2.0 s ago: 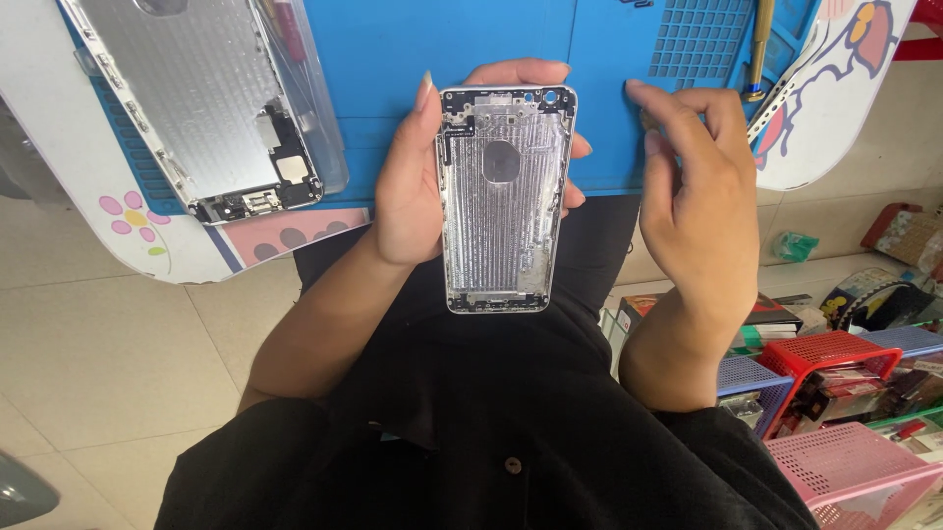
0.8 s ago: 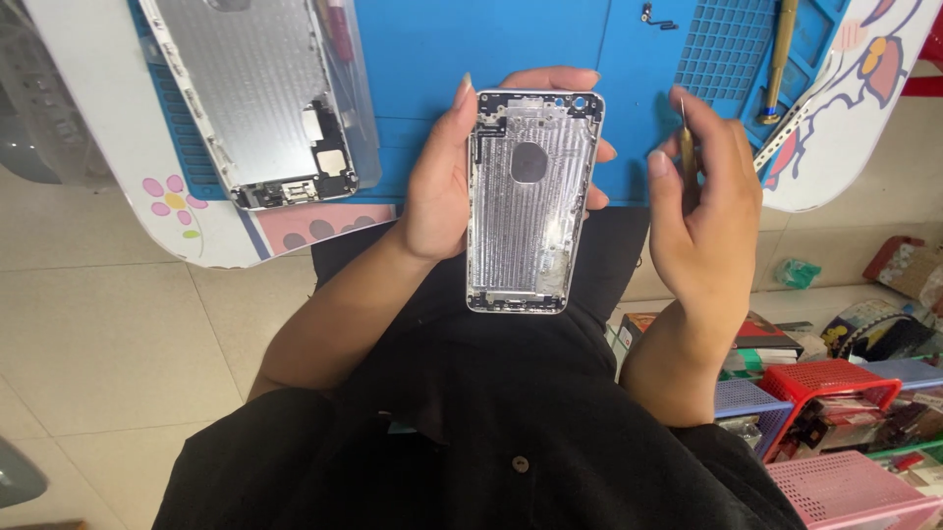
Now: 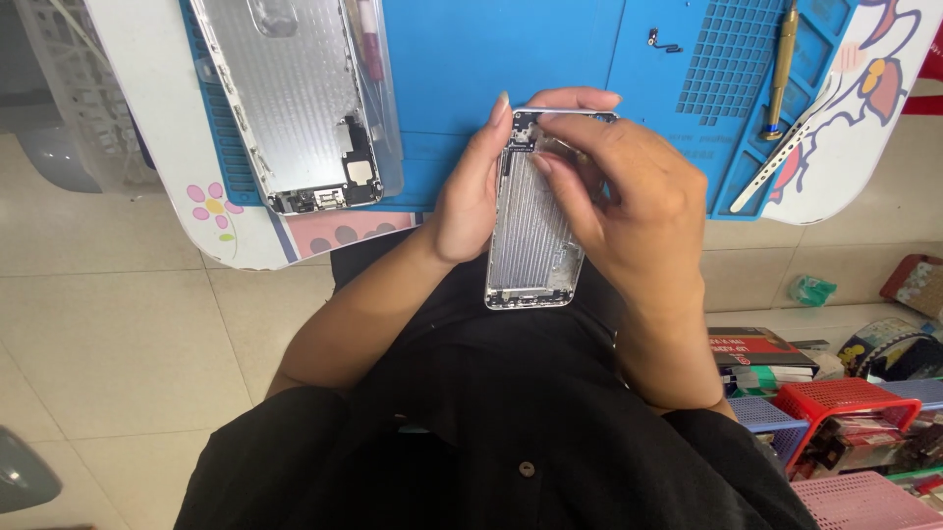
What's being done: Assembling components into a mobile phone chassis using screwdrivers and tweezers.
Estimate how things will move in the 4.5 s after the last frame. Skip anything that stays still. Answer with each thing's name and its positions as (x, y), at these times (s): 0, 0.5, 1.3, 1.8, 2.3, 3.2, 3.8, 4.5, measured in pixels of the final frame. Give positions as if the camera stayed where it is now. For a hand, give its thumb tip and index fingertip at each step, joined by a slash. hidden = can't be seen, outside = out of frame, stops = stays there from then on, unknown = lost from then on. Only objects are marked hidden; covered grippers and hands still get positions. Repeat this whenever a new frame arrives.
ribbed silver phone chassis: (533, 213) (544, 213) outside hidden hidden outside stops
gold precision screwdriver: (622, 186) (599, 169) (691, 225) hidden hidden (593, 226) (604, 233) (612, 229)
small black flex cable with metal bracket: (517, 149) (528, 173) (617, 232) (587, 224) (555, 232) (521, 240) (553, 246) (553, 227)
left hand: (494, 97)/(598, 116) (491, 88)/(594, 108) outside unknown
right hand: (536, 158)/(551, 130) (557, 166)/(577, 156) (636, 231)/(645, 228) (601, 235)/(610, 231) (573, 240)/(583, 237) (550, 240)/(560, 235) (561, 239)/(574, 233) (567, 216)/(583, 213)

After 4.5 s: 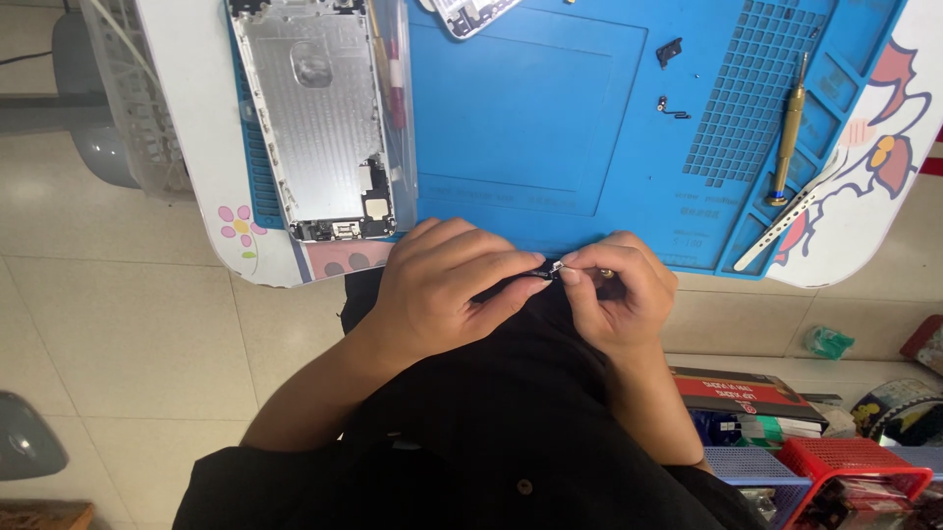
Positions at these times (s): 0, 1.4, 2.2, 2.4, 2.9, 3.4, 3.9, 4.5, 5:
smooth silver phone chassis with speaker: (318, 119) (323, 143) (554, 244) (550, 239) (543, 243) (543, 242) (547, 248) (555, 251) (557, 275)
gold precision screwdriver: (606, 274) (601, 287) (681, 301) (611, 272) hidden hidden hidden (660, 200) (640, 209)
small black flex cable with metal bracket: (547, 269) (549, 277) (610, 280) (547, 262) (563, 188) (567, 183) (566, 182) (570, 190) (554, 212)
left hand: (540, 284)/(532, 262) (366, 205)/(245, 94) (533, 314)/(538, 165) (530, 310)/(540, 167) (529, 307)/(540, 174) (529, 303)/(542, 171) (533, 304)/(542, 177) (536, 315)/(548, 183) (551, 226)/(556, 188)
right hand: (563, 257)/(578, 256) (559, 271)/(569, 271) (626, 291)/(639, 292) (577, 261)/(585, 254) (587, 192)/(592, 178) (590, 183)/(593, 175) (584, 175)/(586, 164) (626, 196)/(627, 169) (611, 219)/(594, 188)

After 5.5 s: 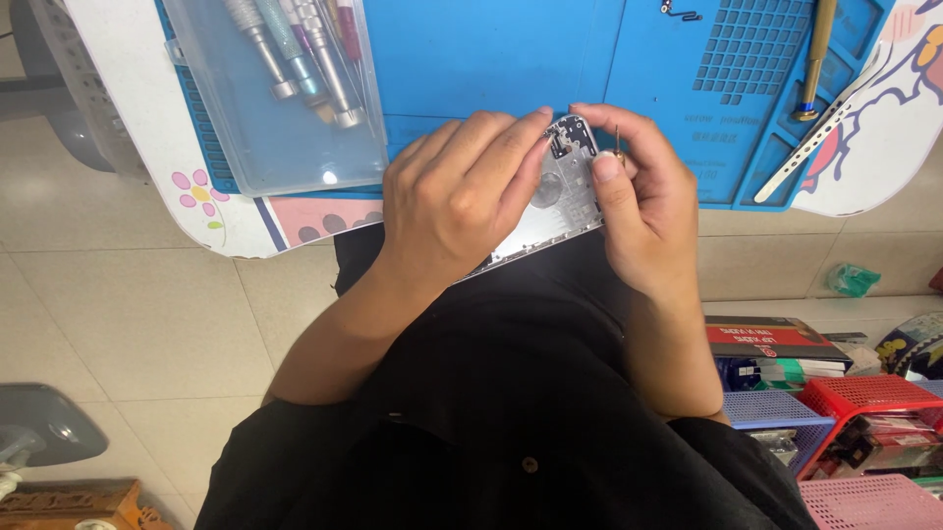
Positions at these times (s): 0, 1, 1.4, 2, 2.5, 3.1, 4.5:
smooth silver phone chassis with speaker: (536, 209) (539, 237) (540, 256) (537, 263) (540, 274) (547, 263) (536, 168)
gold precision screwdriver: (619, 153) (618, 235) (614, 260) (626, 279) (622, 304) (634, 290) (796, 141)
small black flex cable with metal bracket: (557, 144) hidden hidden hidden hidden hidden (556, 103)
left hand: (543, 140)/(543, 109) (531, 230)/(544, 219) (536, 261)/(546, 260) (542, 268)/(553, 261) (544, 277)/(558, 280) (564, 254)/(574, 260) (553, 88)/(557, 41)
right hand: (597, 155)/(587, 115) (596, 244)/(599, 197) (592, 274)/(598, 223) (599, 283)/(606, 225) (593, 314)/(606, 252) (607, 290)/(623, 244) (747, 123)/(726, 113)

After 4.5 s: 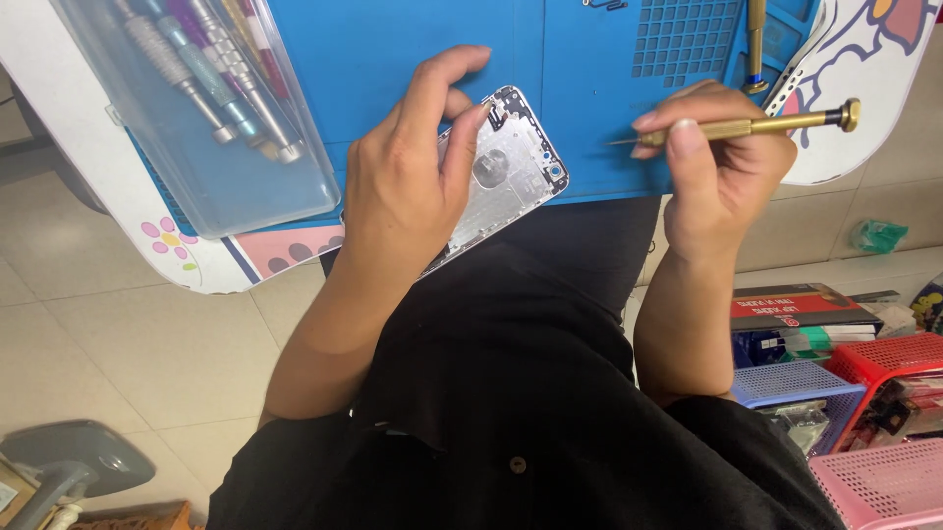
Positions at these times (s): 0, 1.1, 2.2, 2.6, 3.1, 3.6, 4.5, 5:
gold precision screwdriver: (737, 130) (696, 93) (637, 155) (636, 161) (636, 163) (641, 161) (562, 190) (557, 188)
left hand: (481, 106)/(471, 63) (484, 110)/(484, 90) (483, 112)/(481, 93) (482, 113)/(479, 95) (480, 114)/(477, 96) (480, 113)/(477, 95) (479, 115)/(475, 94) (483, 116)/(476, 105)
right hand: (684, 116)/(665, 107) (643, 77)/(642, 88) (595, 121)/(607, 112) (593, 125)/(608, 122) (594, 126)/(609, 126) (598, 124)/(618, 122) (540, 161)/(552, 159) (534, 159)/(544, 162)

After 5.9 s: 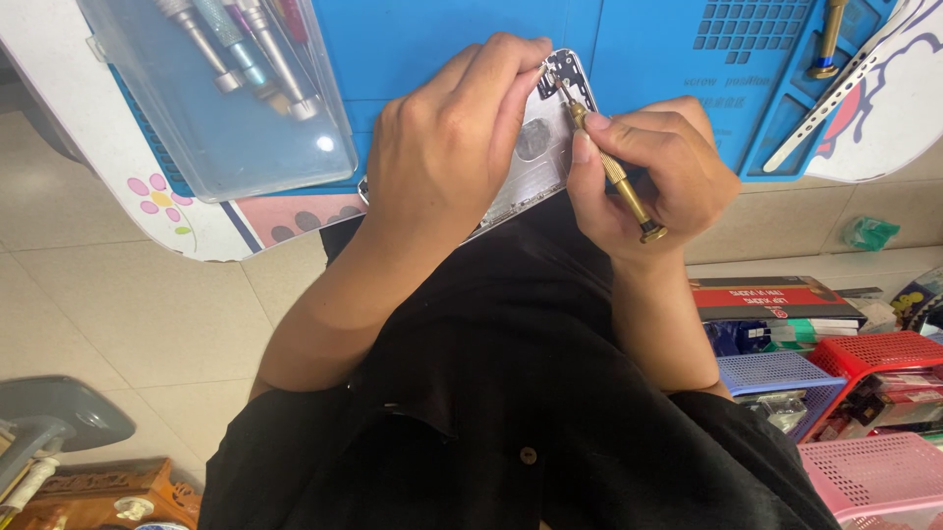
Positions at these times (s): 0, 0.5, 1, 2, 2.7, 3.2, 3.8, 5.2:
smooth silver phone chassis with speaker: (507, 166) (508, 168) (510, 168) (507, 211) (504, 211) (504, 211) (499, 208) (495, 206)
gold precision screwdriver: (606, 159) (605, 160) (607, 162) (611, 212) (608, 207) (607, 205) (607, 200) (594, 183)
small black flex cable with metal bracket: (545, 85) (545, 87) (546, 86) (536, 129) (533, 131) (533, 133) (525, 128) (513, 124)
left hand: (537, 69)/(531, 56) (536, 70)/(533, 54) (536, 68)/(531, 56) (520, 119)/(540, 96) (518, 117)/(536, 100) (520, 119)/(535, 103) (511, 112)/(528, 102) (501, 114)/(502, 100)
right hand: (581, 129)/(598, 128) (580, 128)/(597, 128) (584, 131)/(599, 129) (583, 181)/(591, 182) (580, 177)/(581, 170) (578, 178)/(581, 172) (569, 173)/(589, 189) (594, 200)/(603, 188)

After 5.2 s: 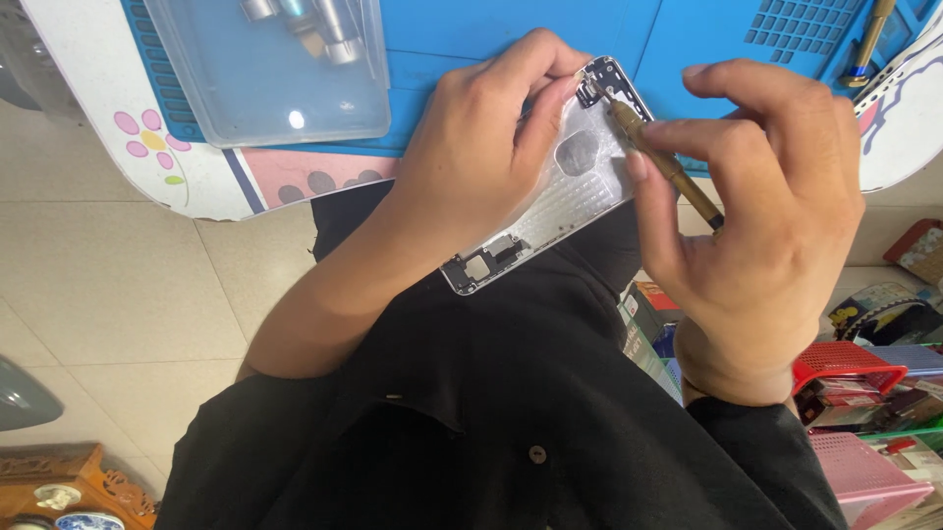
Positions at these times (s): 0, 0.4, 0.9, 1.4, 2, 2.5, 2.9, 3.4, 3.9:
smooth silver phone chassis with speaker: (550, 181) (547, 181) (553, 177) (551, 178) (553, 175) (560, 175) (568, 172) (572, 168) (575, 160)
gold precision screwdriver: (665, 162) (662, 157) (664, 155) (656, 159) (666, 154) (731, 150) (718, 119) (733, 100) (734, 78)
small black flex cable with metal bracket: (586, 93) (583, 92) (589, 86) (588, 88) (591, 82) (604, 87) stops
left hand: (571, 82)/(574, 67) (569, 79)/(571, 70) (572, 76)/(572, 69) (570, 77)/(573, 67) (577, 72)/(577, 66) (589, 72)/(603, 58) (581, 73)/(603, 52) (569, 58)/(601, 52) (567, 72)/(597, 42)
right hand: (658, 181)/(678, 167) (644, 168)/(673, 145) (649, 162)/(669, 144) (642, 167)/(660, 140) (649, 156)/(670, 143) (697, 157)/(733, 128) (727, 166)/(718, 141) (737, 156)/(727, 131) (739, 124)/(732, 101)

